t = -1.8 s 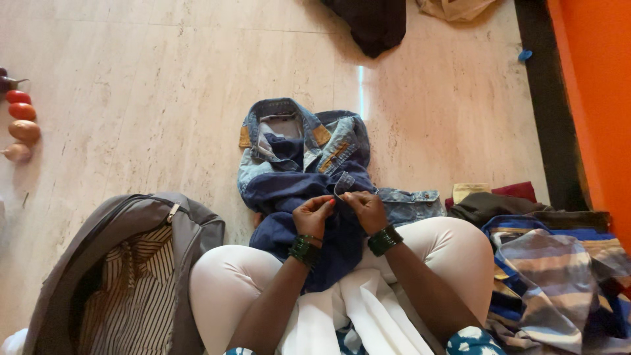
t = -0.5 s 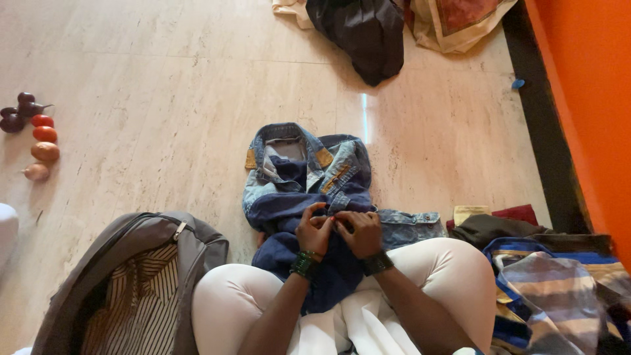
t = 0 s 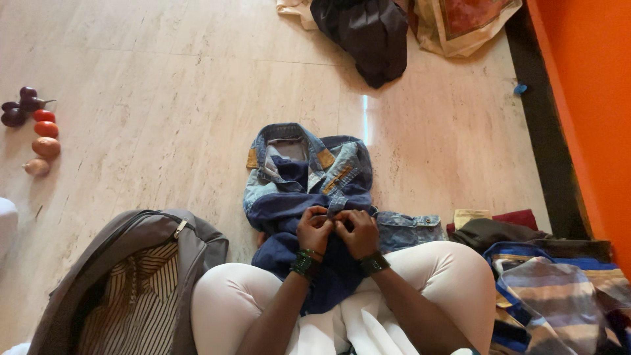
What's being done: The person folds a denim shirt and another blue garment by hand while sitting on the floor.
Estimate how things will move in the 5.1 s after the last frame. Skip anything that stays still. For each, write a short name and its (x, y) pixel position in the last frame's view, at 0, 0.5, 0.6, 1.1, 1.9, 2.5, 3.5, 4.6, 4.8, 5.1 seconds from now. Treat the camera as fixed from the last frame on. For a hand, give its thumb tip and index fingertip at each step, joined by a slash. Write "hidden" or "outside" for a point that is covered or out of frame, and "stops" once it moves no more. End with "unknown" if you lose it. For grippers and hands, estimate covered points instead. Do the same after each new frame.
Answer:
blue denim shirt with navy body: (309, 200) (309, 206) (312, 201) (318, 196) (327, 191) (322, 193) stops
left hand: (332, 219)/(325, 211) (344, 232)/(333, 212) (337, 228)/(327, 215) (335, 212)/(338, 204) (338, 209)/(331, 201) (345, 213)/(350, 212) (345, 209)/(345, 207) (348, 223)/(348, 217) (344, 223)/(346, 219) (342, 220)/(345, 218)
right hand: (337, 223)/(339, 219) (364, 186)/(363, 180) (377, 164)/(375, 159) (373, 161)/(363, 159) (386, 191)/(391, 191) (361, 208)/(362, 202) (363, 213)/(359, 210) (351, 227)/(356, 221) stops

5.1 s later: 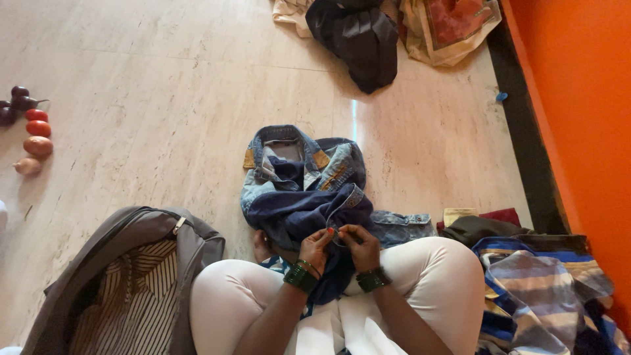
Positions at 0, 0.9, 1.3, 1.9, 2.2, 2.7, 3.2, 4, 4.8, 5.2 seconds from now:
left hand: (329, 232)/(332, 230) (335, 232)/(336, 230) (332, 230)/(334, 228) (332, 228)/(335, 227) (333, 228)/(335, 227) (335, 229)/(336, 228) (342, 231)/(340, 229) (339, 231)/(340, 230) (330, 228)/(330, 215) (319, 222)/(320, 212)
right hand: (341, 235)/(342, 229) (342, 235)/(345, 231) (340, 234)/(346, 231) (339, 234)/(341, 228) (340, 234)/(343, 228) (342, 233)/(344, 229) (349, 232)/(352, 231) (350, 232)/(346, 232) (339, 239)/(342, 222) (373, 217)/(372, 215)

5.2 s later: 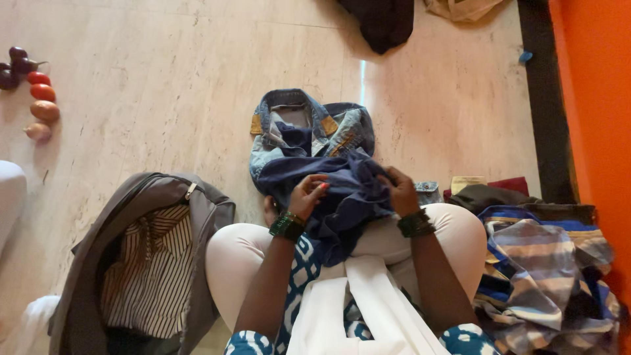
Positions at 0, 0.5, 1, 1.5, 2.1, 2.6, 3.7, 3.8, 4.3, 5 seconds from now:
blue denim shirt with navy body: (317, 170) (321, 179) (317, 181) (319, 170) (330, 156) (294, 159) (313, 151) (312, 155) (311, 163) (295, 144)
left hand: (323, 183)/(324, 173) (267, 159)/(250, 154) (252, 158)/(249, 161) (246, 131)/(244, 121) (253, 153)/(249, 159) (263, 159)/(236, 153) (287, 191)/(281, 188) (289, 198)/(278, 195) (276, 135)/(270, 120) (232, 114)/(215, 100)
right hand: (379, 178)/(377, 176) (361, 156)/(364, 148) (338, 133)/(338, 117) (370, 129)/(380, 128) (376, 89)/(387, 75) (331, 187)/(348, 158) (378, 182)/(381, 172) (376, 184)/(382, 182) (367, 176)/(383, 161) (388, 126)/(409, 104)

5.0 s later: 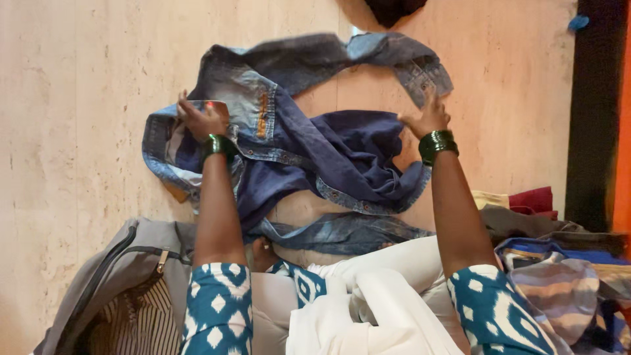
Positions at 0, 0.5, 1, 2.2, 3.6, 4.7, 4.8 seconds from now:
blue denim shirt with navy body: (291, 143) (301, 139) (310, 146) (319, 151) (314, 141) (315, 162) (312, 162)
left hand: (210, 104)/(185, 90) (315, 181)/(305, 162) (302, 197)/(304, 188) (305, 195)/(307, 186) (303, 190)/(303, 177) (326, 201)/(328, 186) (335, 202)/(338, 192)
right hand: (404, 116)/(433, 89) (424, 124)/(418, 122) (409, 195)/(416, 183) (395, 192)/(399, 192) (376, 182)/(395, 180) (365, 176)/(380, 162) (369, 160)/(379, 151)

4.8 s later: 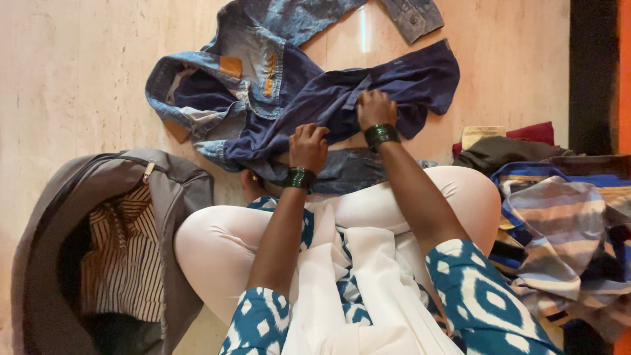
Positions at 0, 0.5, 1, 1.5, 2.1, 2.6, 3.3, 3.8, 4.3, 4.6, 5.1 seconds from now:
blue denim shirt with navy body: (301, 104) (309, 115) (300, 122) (291, 83) (289, 84) (304, 78) (297, 102) (284, 100) (283, 104) (275, 108) (274, 108)
left hand: (323, 140)/(325, 128) (283, 108)/(279, 101) (248, 106)/(228, 112) (180, 93)/(190, 82) (185, 91)/(198, 87) (274, 91)/(248, 82) (372, 157)/(363, 150) (361, 129)/(355, 99) (319, 114)/(320, 103) (302, 107)/(307, 98) (345, 125)/(340, 118)
right hand: (357, 104)/(366, 95) (386, 158)/(395, 159) (383, 105)/(397, 81) (467, 35)/(482, 32) (492, 21)/(496, 11) (398, 85)/(414, 77) (404, 98)/(404, 83) (384, 105)/(382, 111) (380, 124)/(375, 95) (395, 113)/(405, 109) (391, 108)/(411, 111)

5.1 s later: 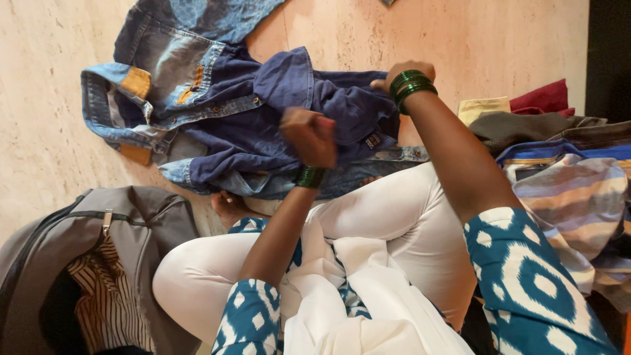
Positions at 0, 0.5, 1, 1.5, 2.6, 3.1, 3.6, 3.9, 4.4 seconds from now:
blue denim shirt with navy body: (246, 110) (253, 112) (259, 103) (268, 97) (260, 105) (263, 88) (283, 75) (296, 82) (296, 99)
left hand: (325, 121)/(319, 114) (377, 170)/(375, 161) (374, 156)/(376, 150) (384, 166)/(384, 158) (300, 76)/(301, 71) (248, 46)/(210, 19) (207, 110)/(192, 98) (235, 159)/(217, 152) (224, 144)/(213, 135)
right hand: (376, 88)/(399, 88) (395, 45)/(395, 38) (372, 54)/(382, 40) (402, 15)/(393, 28) (351, 47)/(361, 11) (414, 7)/outside (416, 51)/(438, 47) (409, 128)/(432, 117) (401, 114)/(401, 116)

